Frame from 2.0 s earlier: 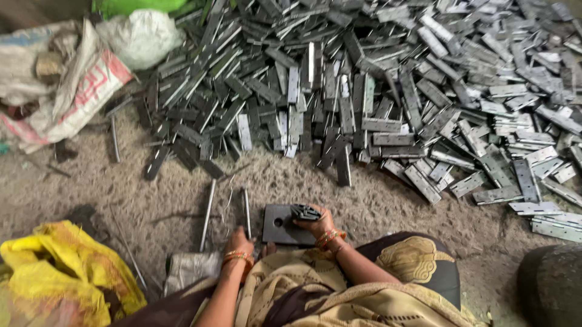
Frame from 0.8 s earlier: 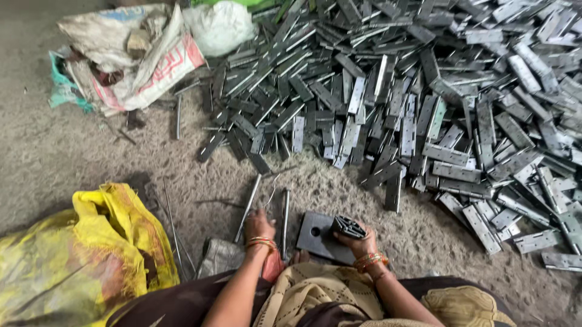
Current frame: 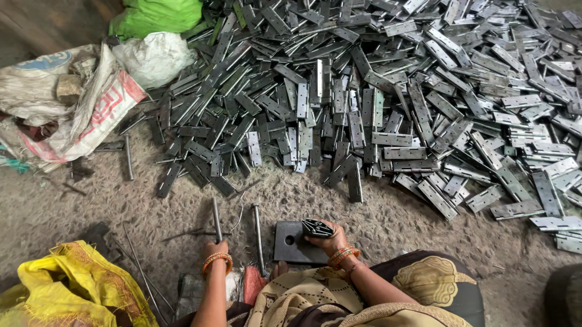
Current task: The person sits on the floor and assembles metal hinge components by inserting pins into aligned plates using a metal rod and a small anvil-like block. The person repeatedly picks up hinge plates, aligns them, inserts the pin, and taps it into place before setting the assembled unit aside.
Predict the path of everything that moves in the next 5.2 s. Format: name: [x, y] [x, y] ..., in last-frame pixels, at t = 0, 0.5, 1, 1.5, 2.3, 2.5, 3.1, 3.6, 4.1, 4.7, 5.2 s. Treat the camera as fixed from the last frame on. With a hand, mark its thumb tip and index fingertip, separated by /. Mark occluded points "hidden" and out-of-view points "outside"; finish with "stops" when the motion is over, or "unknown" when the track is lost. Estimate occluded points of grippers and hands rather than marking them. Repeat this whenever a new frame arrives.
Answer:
bundle of steel hinges: [317, 228] [316, 228] [310, 226] [307, 231] [307, 232] [304, 231] [309, 228] [310, 230] [310, 226] [315, 231] [315, 230]
thick steel striking rod: [217, 227] [253, 235] [261, 198] [296, 221] [313, 234] [275, 191] [316, 234] [186, 234] [292, 202] [307, 223] [314, 229]
left hand: [226, 239]/[221, 245] [264, 241]/[267, 248] [266, 226]/[266, 231] [289, 243]/[285, 240] [302, 257]/[295, 247] [272, 228]/[271, 221] [301, 259]/[294, 251] [267, 243]/[265, 231] [282, 244]/[283, 237] [292, 247]/[286, 244] [302, 251]/[296, 248]
right hand: [307, 240]/[309, 224] [306, 237]/[308, 223] [300, 236]/[303, 223] [299, 239]/[301, 224] [298, 240]/[300, 225] [296, 240]/[298, 228] [299, 238]/[302, 226] [300, 237]/[302, 224] [302, 234]/[304, 223] stops

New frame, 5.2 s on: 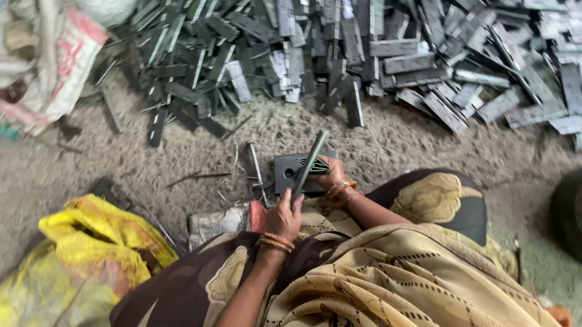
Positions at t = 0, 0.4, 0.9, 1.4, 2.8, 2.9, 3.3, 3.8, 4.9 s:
bundle of steel hinges: [316, 166] [318, 167] [318, 166] [310, 168] outside outside hidden hidden hidden
thick steel striking rod: [307, 169] [263, 163] [223, 182] [237, 163] stops
left hand: [301, 192]/[295, 189] [266, 186]/[267, 193] [247, 187]/[234, 187] [296, 182]/[280, 156] unknown
right hand: [306, 175]/[307, 163] [309, 179]/[312, 167] [309, 176]/[314, 161] [306, 178]/[311, 160] outside outside outside [407, 98]/[408, 92] [361, 99]/[365, 95]

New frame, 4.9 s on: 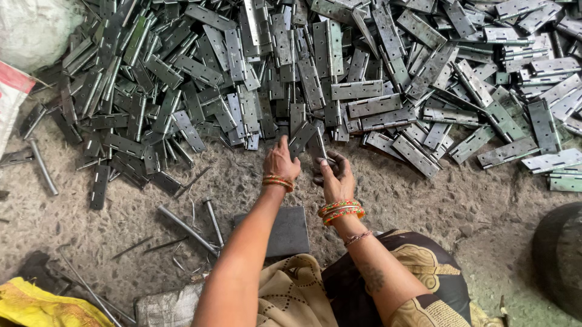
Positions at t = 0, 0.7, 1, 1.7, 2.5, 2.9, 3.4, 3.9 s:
steel butt hinge: [301, 140] [207, 192] [270, 222] [281, 210] [281, 210] [281, 211] [270, 207] [274, 213]
left hand: [293, 160]/[284, 142] [236, 208]/[215, 202] [270, 238]/[260, 232] [280, 222]/[275, 213] [277, 220]/[272, 220] [276, 215]/[281, 219] [269, 217]/[263, 212] [273, 222]/[267, 226]
right hand: [324, 162]/[329, 153] [302, 180]/[304, 170] [298, 186]/[300, 176] [278, 207]/[280, 200] [284, 208]/[282, 200] [281, 199]/[292, 186] [301, 172]/[312, 162] [302, 174]/[312, 163]

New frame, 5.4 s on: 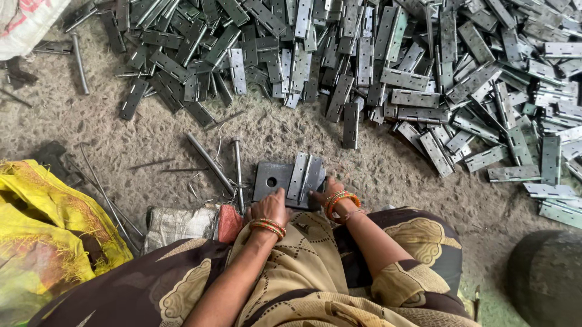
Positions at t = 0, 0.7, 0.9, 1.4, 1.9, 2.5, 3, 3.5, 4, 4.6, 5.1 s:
steel anvil block with a hole: [287, 185] [291, 177] [290, 170] [292, 175] stops
steel butt hinge: [351, 125] [351, 125] [351, 125] [354, 120] [352, 125] [317, 149] [258, 147] [283, 167] [275, 154] [275, 160] [278, 162]
left hand: [286, 211]/[278, 200] [269, 193]/[278, 171] [272, 186]/[279, 164] [332, 161]/[328, 144] [340, 138]/[344, 136] [330, 153]/[329, 145] [272, 154]/[268, 142] [283, 179]/[278, 167] [279, 167]/[268, 150] [282, 164]/[269, 152] [283, 173]/[271, 153]
right hand: [312, 194]/[331, 181] [318, 182]/[329, 171] [320, 177]/[329, 163] [353, 130]/[363, 121] [360, 121]/[369, 119] [358, 129]/[363, 122] [348, 132]/[352, 126] [338, 140]/[343, 132] [334, 142]/[339, 134] [330, 147]/[336, 140] [320, 154]/[326, 146]

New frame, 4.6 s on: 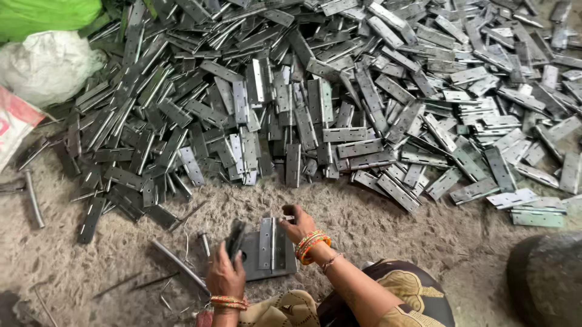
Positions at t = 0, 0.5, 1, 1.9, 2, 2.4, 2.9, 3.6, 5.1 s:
steel butt hinge: [235, 241] [240, 240] [244, 245] [285, 264] [285, 264] [286, 271] [278, 268] [273, 268] [273, 234]
left hand: [236, 250]/[221, 240] [242, 256]/[225, 238] [254, 258]/[229, 251] [260, 302]/[253, 300] [262, 301]/[256, 300] [255, 311]/[252, 312] [261, 291]/[266, 282] [264, 281]/[268, 274] [271, 255]/[260, 240]
right hand: [281, 218]/[287, 207] [273, 226]/[279, 216] [263, 251]/[276, 239] [272, 275]/[274, 269] [275, 276]/[276, 270] [279, 273]/[278, 267] [279, 281]/[277, 276] [278, 262]/[276, 254] [294, 230]/[294, 224]

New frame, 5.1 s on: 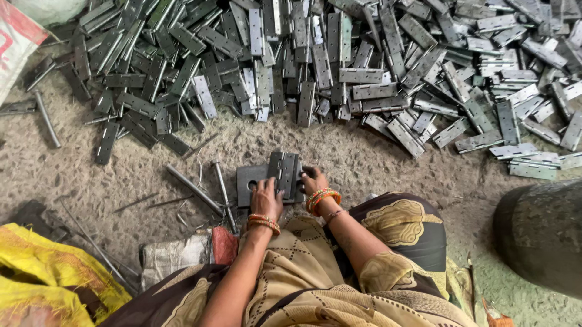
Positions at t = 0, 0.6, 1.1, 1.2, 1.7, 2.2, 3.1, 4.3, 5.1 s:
steel butt hinge: [283, 175] [283, 174] [291, 176] [291, 174] [290, 177] [289, 179] [291, 186] stops
folded steel hinge: [306, 104] [306, 104] [306, 104] [306, 104] [306, 104] [306, 104] [306, 104] [299, 90] [309, 132]
left hand: [281, 191]/[272, 177] [276, 192]/[272, 172] [288, 196]/[282, 176] [287, 196]/[279, 176] [282, 201]/[275, 187] [276, 213]/[270, 200] [259, 195]/[263, 199] [254, 190]/[258, 195] [261, 188]/[265, 194]
right hand: [303, 174]/[303, 169] [307, 175]/[309, 170] [304, 176]/[309, 169] [303, 176]/[309, 169] [301, 174]/[308, 167] [302, 179]/[308, 171] [312, 142]/[323, 135] [293, 114]/[300, 96] [314, 130]/[319, 125]

